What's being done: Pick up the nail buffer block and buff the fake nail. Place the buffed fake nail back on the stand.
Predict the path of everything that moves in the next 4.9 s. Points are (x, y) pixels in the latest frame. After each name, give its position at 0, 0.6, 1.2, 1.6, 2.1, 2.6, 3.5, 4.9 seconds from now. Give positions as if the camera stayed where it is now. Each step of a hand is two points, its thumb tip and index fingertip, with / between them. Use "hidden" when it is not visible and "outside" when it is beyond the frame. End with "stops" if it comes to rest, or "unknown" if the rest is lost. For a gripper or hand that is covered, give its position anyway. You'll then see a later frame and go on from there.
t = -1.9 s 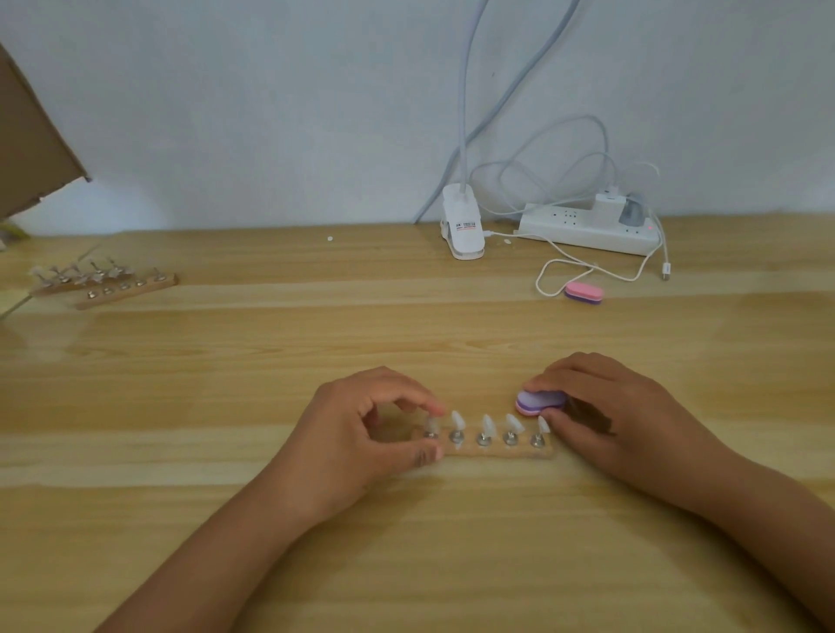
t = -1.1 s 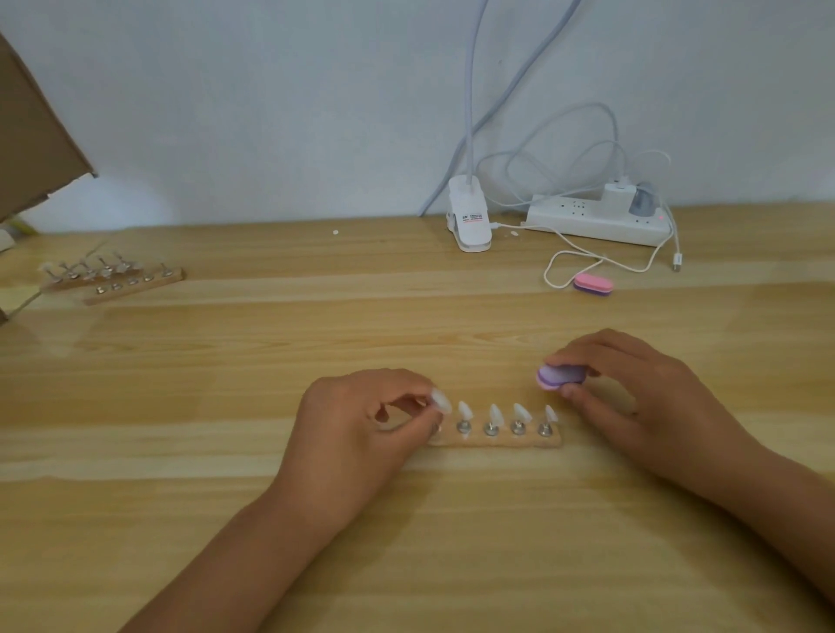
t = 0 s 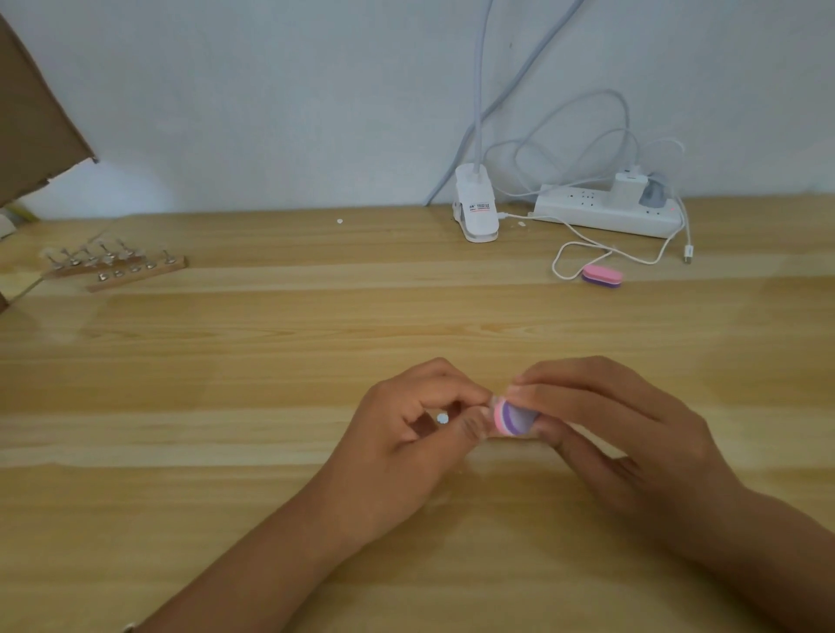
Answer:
purple and pink nail buffer block: (515, 416) (521, 414) (550, 369) (592, 361) (592, 361) (603, 369) hidden hidden
wooden nail stand with fake nails: (504, 437) (504, 437) (504, 437) (504, 437) (516, 414) (729, 323) outside hidden
fake nail on metal holder: (491, 406) (496, 400) (469, 376) (449, 409) (451, 401) (682, 282) hidden hidden
left hand: (495, 416)/(509, 421) (492, 410)/(512, 413) (473, 384)/(482, 386) (445, 418)/(459, 415) (456, 412)/(476, 383) (630, 361)/(624, 373) outside unknown
right hand: (538, 409)/(514, 385) (542, 407)/(527, 378) (567, 369)/(553, 347) (600, 375)/(591, 340) (565, 462)/(554, 434) (765, 377)/(778, 375) outside unknown

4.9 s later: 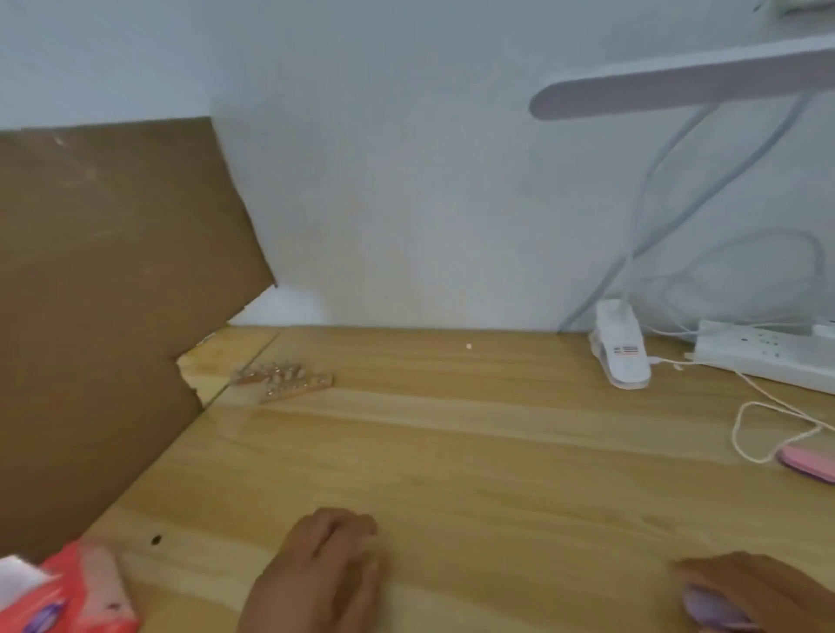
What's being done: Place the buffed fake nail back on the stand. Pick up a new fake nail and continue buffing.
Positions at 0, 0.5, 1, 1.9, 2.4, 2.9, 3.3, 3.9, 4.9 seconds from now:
purple and pink nail buffer block: hidden hidden hidden (824, 563) (799, 573) (738, 630) outside outside outside
wooden nail stand with fake nails: (298, 388) (298, 388) (376, 436) outside outside outside stops
fake nail on metal holder: hidden hidden hidden (663, 605) outside outside outside outside outside

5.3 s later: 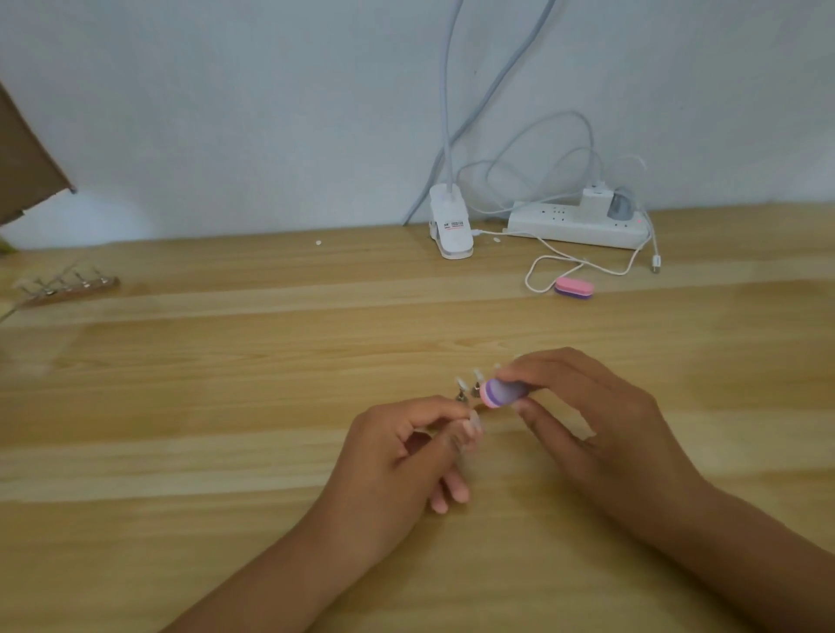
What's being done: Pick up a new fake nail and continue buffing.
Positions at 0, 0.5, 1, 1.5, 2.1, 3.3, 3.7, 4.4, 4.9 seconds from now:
purple and pink nail buffer block: (504, 390) (467, 438) (488, 416) (481, 425) (480, 433) (499, 397) (499, 397) (496, 404) (467, 435)
left hand: (469, 425)/(487, 434) (476, 424)/(495, 425) (471, 418)/(494, 423) (476, 420)/(498, 431) (477, 426)/(499, 442) (460, 423)/(476, 452) (462, 422)/(478, 454) (468, 430)/(483, 426) (477, 438)/(484, 428)
right hand: (525, 401)/(505, 377) (497, 428)/(471, 406) (510, 412)/(491, 390) (506, 416)/(487, 398) (507, 419)/(485, 407) (529, 392)/(507, 371) (526, 393)/(503, 373) (523, 402)/(497, 376) (502, 421)/(473, 402)

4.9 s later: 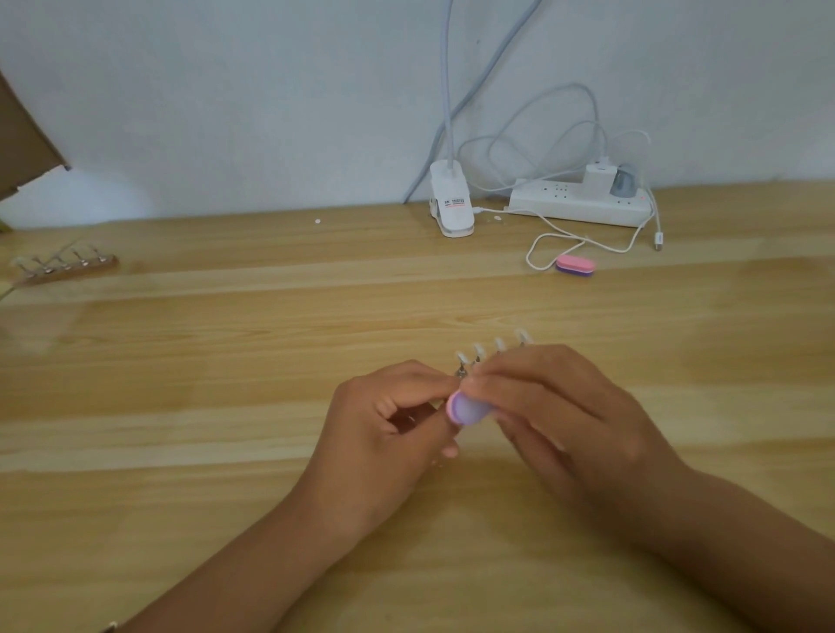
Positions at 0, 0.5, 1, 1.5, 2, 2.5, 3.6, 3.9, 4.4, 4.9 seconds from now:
purple and pink nail buffer block: (468, 406) (494, 374) (486, 382) (476, 405) (489, 380) (466, 417) (549, 399) (556, 400) (552, 409) (548, 380)
left hand: (478, 407)/(485, 398) (472, 392)/(482, 380) (470, 394)/(489, 385) (474, 399)/(497, 386) (461, 391)/(471, 424) (464, 394)/(472, 430) (469, 391)/(477, 424) (469, 389)/(484, 420) (472, 393)/(486, 414) (460, 402)/(476, 410)
right hand: (502, 392)/(474, 373) (520, 369)/(500, 345) (513, 375)/(489, 353) (504, 389)/(484, 372) (522, 374)/(492, 357) (503, 387)/(471, 380) (487, 395)/(481, 396) (481, 402)/(492, 412) (475, 405)/(487, 410) (544, 397)/(531, 380)

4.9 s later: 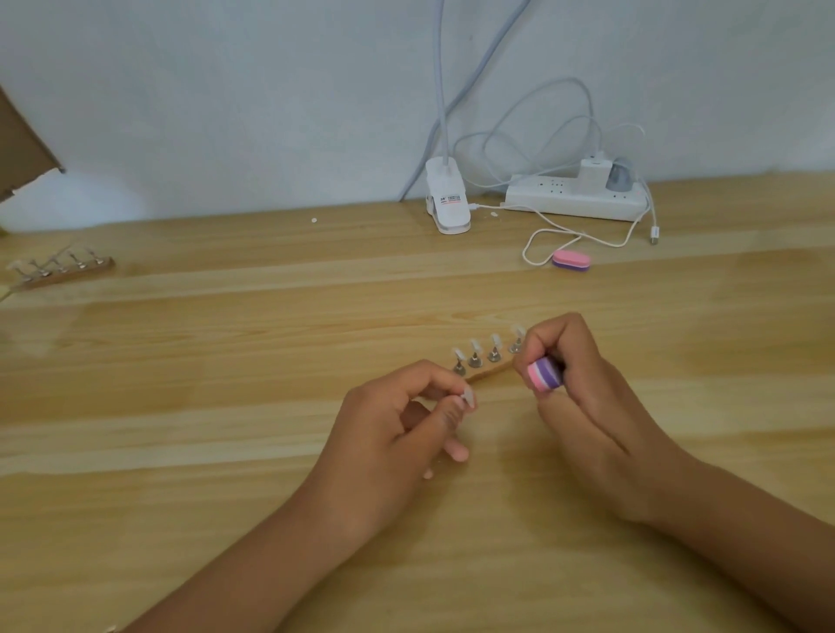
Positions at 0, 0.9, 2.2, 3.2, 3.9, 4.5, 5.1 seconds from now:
purple and pink nail buffer block: (544, 375) (473, 421) (497, 388) (484, 404) (467, 425) (558, 378) (553, 423)
left hand: (457, 397)/(473, 405) (471, 413)/(479, 403) (470, 401)/(476, 396) (472, 416)/(480, 403) (481, 417)/(479, 403) (470, 395)/(472, 394) (474, 409)/(480, 406)
right hand: (540, 391)/(527, 375) (504, 409)/(461, 389) (519, 385)/(491, 356) (510, 395)/(478, 383) (495, 412)/(465, 397) (558, 396)/(542, 372) (490, 396)/(480, 388)

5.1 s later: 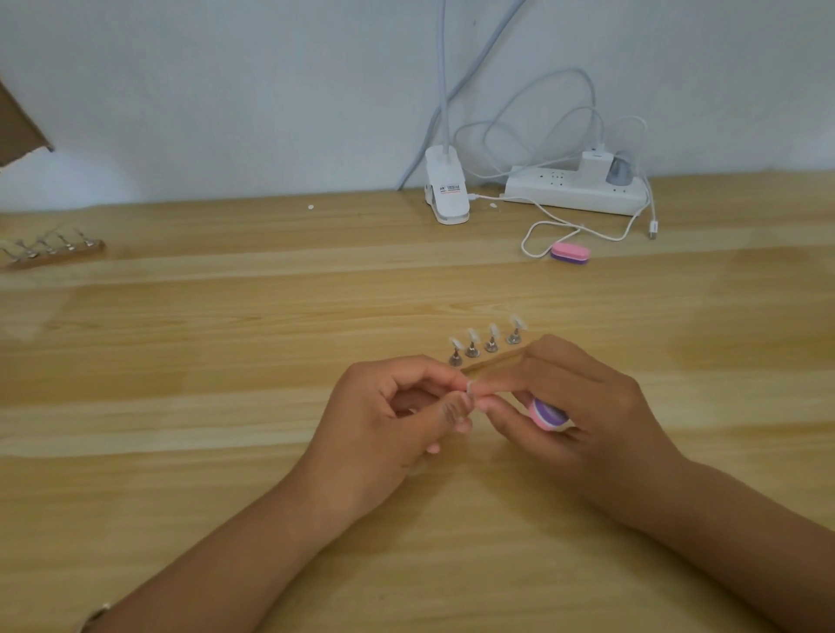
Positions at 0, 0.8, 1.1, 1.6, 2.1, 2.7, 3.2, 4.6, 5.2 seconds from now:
purple and pink nail buffer block: (549, 412) (541, 368) (501, 361) (464, 402) (481, 384) (495, 372) (466, 412) (504, 349) (508, 352)
wooden nail stand with fake nails: (478, 363) (478, 363) (478, 363) (478, 363) (478, 363) (478, 363) (478, 363) (478, 363) (455, 380)
fake nail on metal holder: (470, 389) (463, 383) (465, 383) (465, 392) (466, 401) (468, 397) hidden (435, 358) (411, 370)
left hand: (471, 398)/(477, 394) (470, 386)/(474, 383) (472, 384)/(474, 391) (478, 401)/(485, 395) (471, 401)/(480, 386) (470, 404)/(476, 394) (482, 407)/(485, 386) (436, 362)/(443, 360) (424, 386)/(429, 363)
right hand: (487, 385)/(477, 378) (557, 393)/(527, 376) (506, 373)/(485, 339) (477, 396)/(451, 384) (499, 381)/(473, 360) (511, 371)/(485, 350) (486, 400)/(453, 382) (513, 359)/(493, 329) (515, 361)/(497, 329)

